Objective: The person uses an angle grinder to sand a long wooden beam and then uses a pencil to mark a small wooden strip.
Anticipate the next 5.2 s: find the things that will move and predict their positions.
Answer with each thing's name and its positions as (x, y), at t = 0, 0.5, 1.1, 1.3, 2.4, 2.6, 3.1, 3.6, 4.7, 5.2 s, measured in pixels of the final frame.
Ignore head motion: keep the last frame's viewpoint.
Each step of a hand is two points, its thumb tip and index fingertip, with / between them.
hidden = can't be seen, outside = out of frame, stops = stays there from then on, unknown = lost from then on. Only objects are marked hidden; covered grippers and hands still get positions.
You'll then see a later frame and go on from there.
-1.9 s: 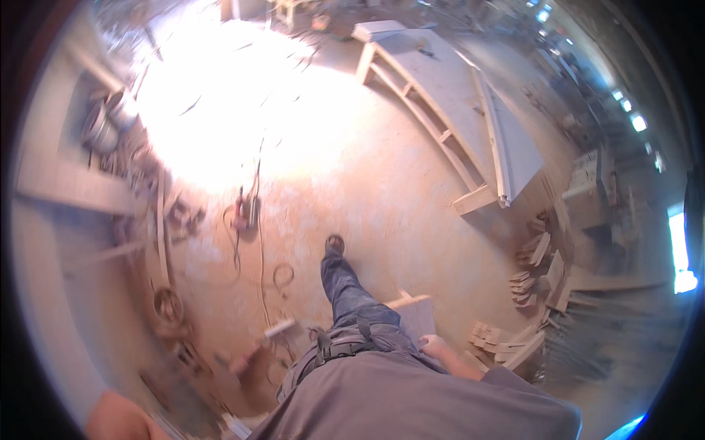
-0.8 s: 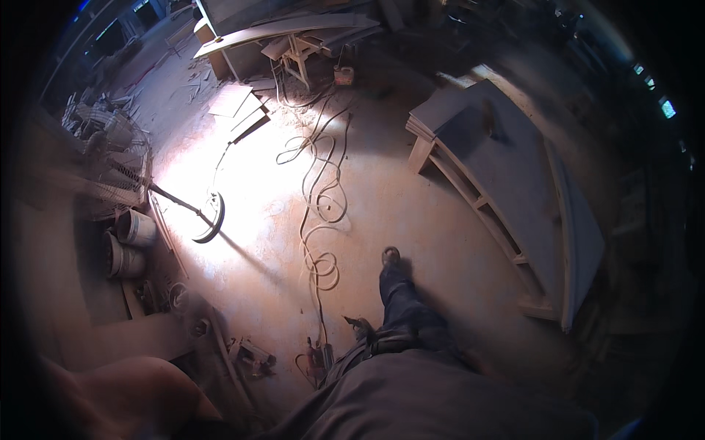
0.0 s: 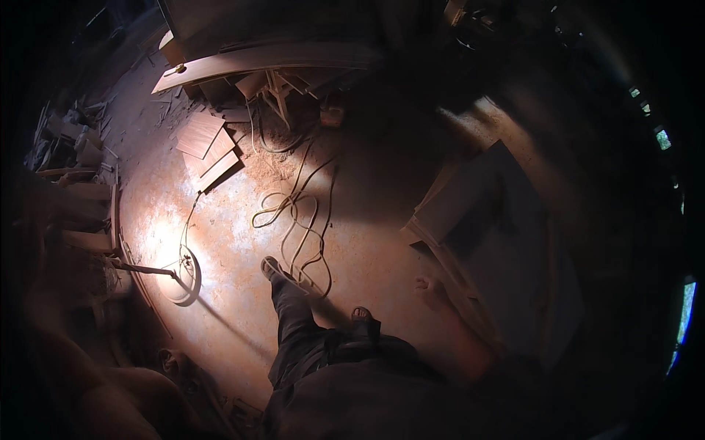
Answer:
left hand: (239, 437)/(212, 366) (50, 178)/(55, 150) (67, 83)/(68, 80) unknown
right hand: (418, 291)/(418, 280) (354, 287)/(360, 284) (291, 199)/(295, 198) (241, 137)/(245, 136) (164, 131)/(167, 130) (151, 126)/(154, 126) (162, 129)/(165, 130) (156, 61)/(158, 52) (156, 64)/(160, 62) (178, 83)/(179, 85)

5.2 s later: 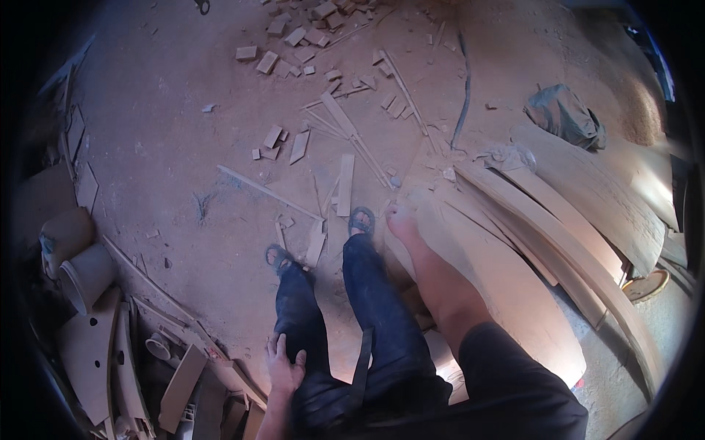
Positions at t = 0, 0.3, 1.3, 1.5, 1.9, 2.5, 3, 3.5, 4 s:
thin wooden strip: (368, 157) (357, 146) (323, 263) (305, 301) (310, 353) (234, 404) outside outside outside
flat plywood scrap slat: (339, 114) (334, 114) (233, 288) (221, 334) (231, 365) (124, 332) hidden hidden hidden
left hand: (299, 355)/(281, 339) (277, 335)/(261, 324) (290, 284)/(272, 262) (272, 303)/(255, 292) (266, 327)/(261, 335) (170, 371)/(172, 346) outside outside outside
right hand: (388, 212)/(386, 214) (372, 168)/(374, 163) (355, 257)/(356, 247) (348, 278)/(352, 263) (311, 337)/(316, 324) (245, 380)/(241, 374) outside outside outside

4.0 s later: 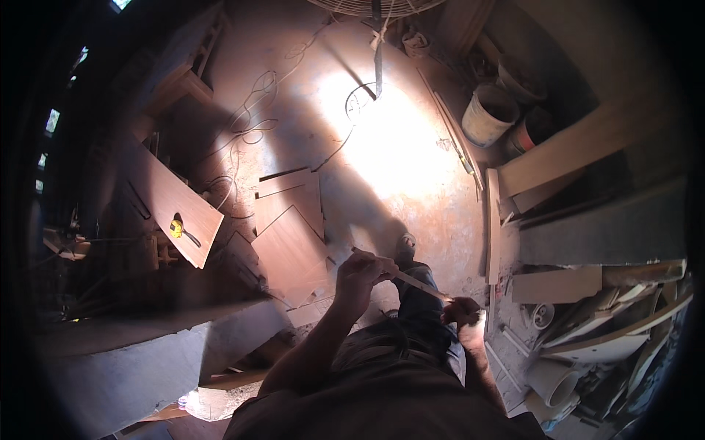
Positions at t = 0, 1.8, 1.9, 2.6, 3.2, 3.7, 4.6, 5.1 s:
thin wooden strip: (410, 279) (182, 50) (183, 48) (211, 16) (215, 0) outside outside outside
left hand: (379, 261)/(378, 259) (170, 75)/(172, 76) (171, 72)/(173, 73) (199, 30)/(198, 34) (208, 9)/(208, 9) (215, 2)/(217, 3) outside outside
right hand: (454, 304)/(451, 301) (190, 58)/(186, 60) (193, 56)/(188, 58) (216, 23)/(215, 23) (227, 2)/(228, 4) outside outside outside

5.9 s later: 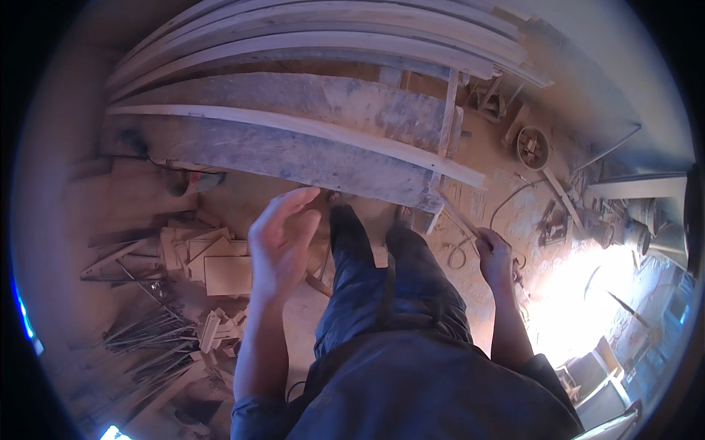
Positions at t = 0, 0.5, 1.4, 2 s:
thin wooden strip: (465, 222) (411, 253) (415, 145) (389, 139)
left hand: (313, 220)/(306, 189) (347, 160)/(357, 140) (302, 138)/(302, 117) (365, 144)/(370, 129)
right hand: (480, 242)/(480, 231) (422, 279)/(425, 272) (428, 155)/(427, 145) (401, 149)/(401, 140)

